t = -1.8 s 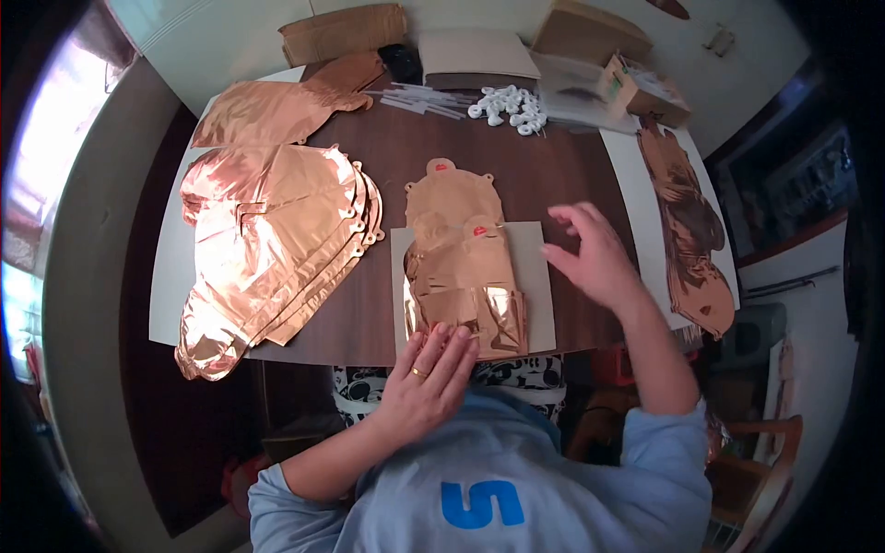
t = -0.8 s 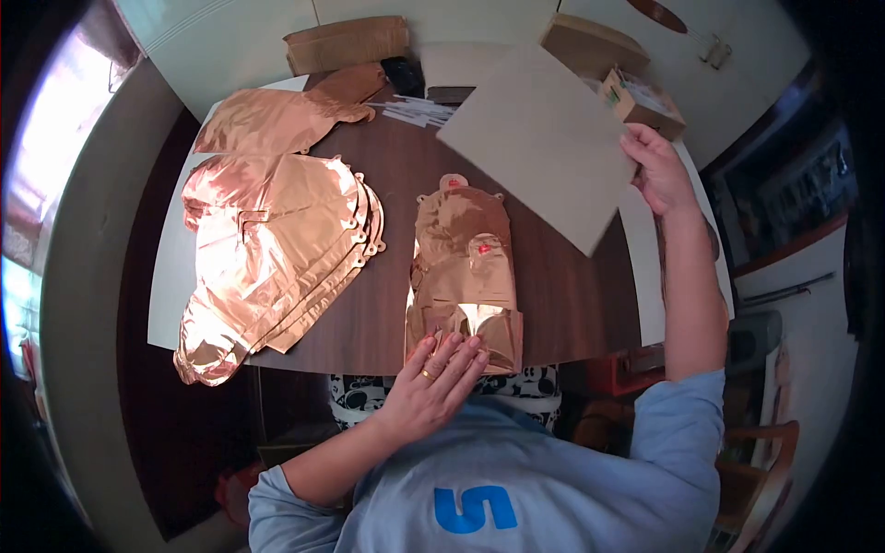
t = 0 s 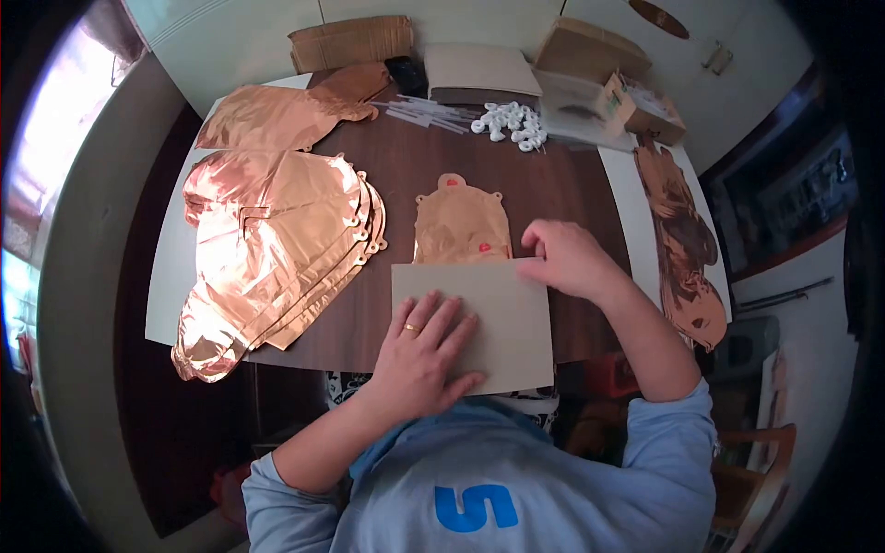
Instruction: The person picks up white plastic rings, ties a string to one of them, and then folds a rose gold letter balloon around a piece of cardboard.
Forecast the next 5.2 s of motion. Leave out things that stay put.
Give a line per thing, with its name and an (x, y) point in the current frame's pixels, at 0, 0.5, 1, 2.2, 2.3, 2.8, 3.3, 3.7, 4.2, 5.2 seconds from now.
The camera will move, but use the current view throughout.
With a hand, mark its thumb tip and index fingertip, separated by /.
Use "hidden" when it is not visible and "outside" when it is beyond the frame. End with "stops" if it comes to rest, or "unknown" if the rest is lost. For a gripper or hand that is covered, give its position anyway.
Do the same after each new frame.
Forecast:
rose gold foil letter balloon: (462, 228) (451, 228) (447, 251) (468, 303) (461, 302) (465, 298) (475, 305) (476, 235) (474, 223) (478, 282)
square cardboard sheet: (477, 325) (478, 323) (475, 325) (498, 360) (495, 362) (498, 362) (495, 359) (478, 333) (482, 323) (550, 218)
left hand: (476, 379)/(474, 319) (475, 377)/(472, 316) (475, 377)/(468, 316) (476, 382)/(442, 321) (475, 382)/(441, 321) (468, 410)/(458, 329) (448, 397)/(447, 332) (447, 395)/(442, 340) (423, 371)/(438, 331) (434, 362)/(434, 318)
right hand: (518, 263)/(527, 240) (471, 234)/(479, 189) (484, 263)/(483, 248) (495, 308)/(496, 264) (484, 319)/(489, 267) (487, 331)/(492, 267) (525, 321)/(503, 247) (512, 254)/(510, 236) (511, 221)/(527, 199) (606, 285)/(587, 252)

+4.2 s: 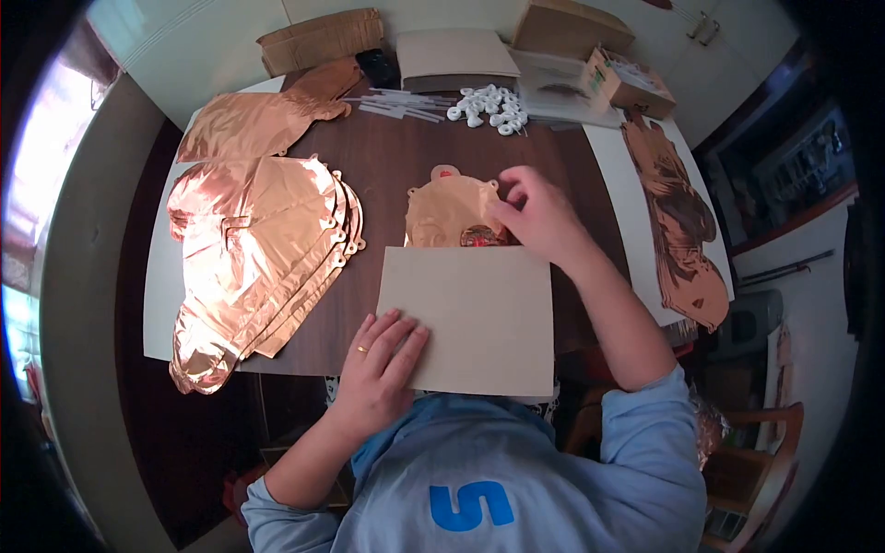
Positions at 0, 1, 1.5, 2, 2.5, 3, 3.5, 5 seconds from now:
rose gold foil letter balloon: (451, 216) (457, 278) (454, 278) (438, 247) (451, 289) (453, 294) (455, 300) (458, 396)
square cardboard sheet: (466, 319) (533, 204) (531, 205) (531, 205) (531, 205) (527, 229) (555, 242) (454, 279)
left hand: (409, 371)/(421, 330) (419, 362)/(414, 318) (419, 373)/(411, 331) (410, 348)/(364, 279) (416, 380)/(430, 362) (416, 382)/(435, 355) (419, 389)/(434, 362) (421, 396)/(432, 373)
right hand: (491, 209)/(508, 185) (597, 270)/(575, 237) (511, 326)/(517, 321) (495, 312)/(495, 304) (523, 372)/(501, 357) (555, 351)/(562, 266) (609, 318)/(603, 296) (520, 360)/(502, 327)

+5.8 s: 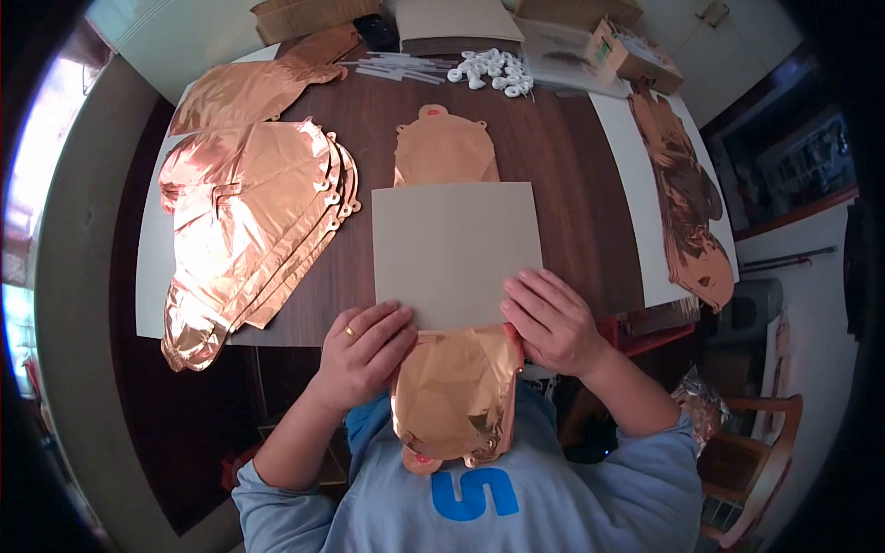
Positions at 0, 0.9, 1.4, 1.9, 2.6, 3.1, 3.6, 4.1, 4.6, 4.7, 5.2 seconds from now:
rose gold foil letter balloon: (458, 376) (463, 378) (456, 270) (447, 234) (449, 226) (451, 236) (447, 168) (446, 168) (446, 169) (446, 170) (443, 163)
square cardboard sheet: (458, 254) (459, 255) (459, 214) (459, 214) (525, 246) (483, 96) (463, 281) stops
left hand: (408, 345)/(413, 327) (406, 344)/(409, 333) (403, 313)/(380, 281) (474, 367)/(497, 305) (471, 368)/(501, 310) (472, 372)/(498, 306) (452, 412)/(462, 406) (479, 346)/(477, 289) (477, 344)/(475, 288) (477, 344)/(475, 288) (482, 359)/(477, 290)
right hand: (514, 326)/(510, 305) (515, 328)/(510, 302) (513, 310)/(518, 271) (507, 312)/(495, 276) (514, 218)/(513, 174) (567, 88)/(561, 81) (511, 220)/(509, 210) (499, 184)/(508, 152) (470, 164)/(482, 153) (469, 163)/(481, 152) (468, 170)/(461, 156)

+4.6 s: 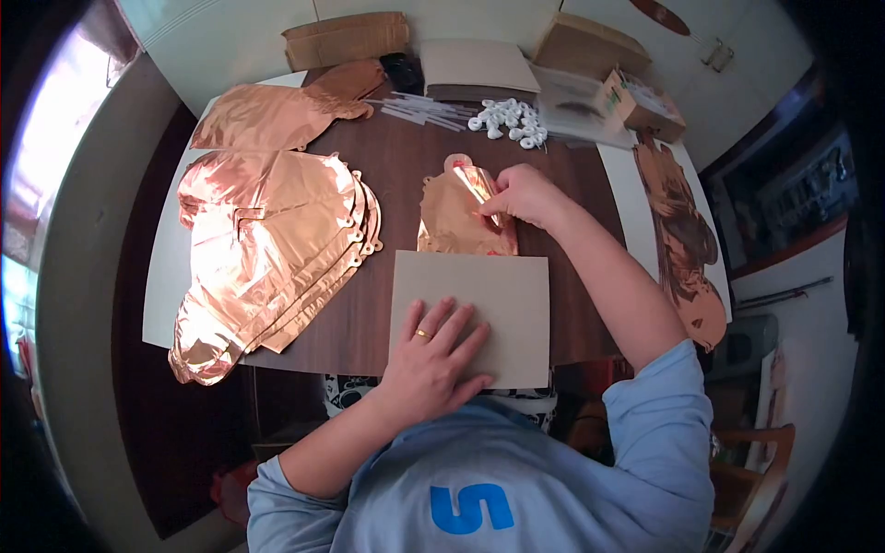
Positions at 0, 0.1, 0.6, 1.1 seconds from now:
rose gold foil letter balloon: (463, 216) (463, 217) (463, 212) (459, 292)
square cardboard sheet: (474, 315) (474, 315) (474, 315) (490, 363)
right hand: (486, 212)/(497, 201) (485, 211)/(497, 201) (486, 220)/(479, 205) (499, 320)/(489, 310)

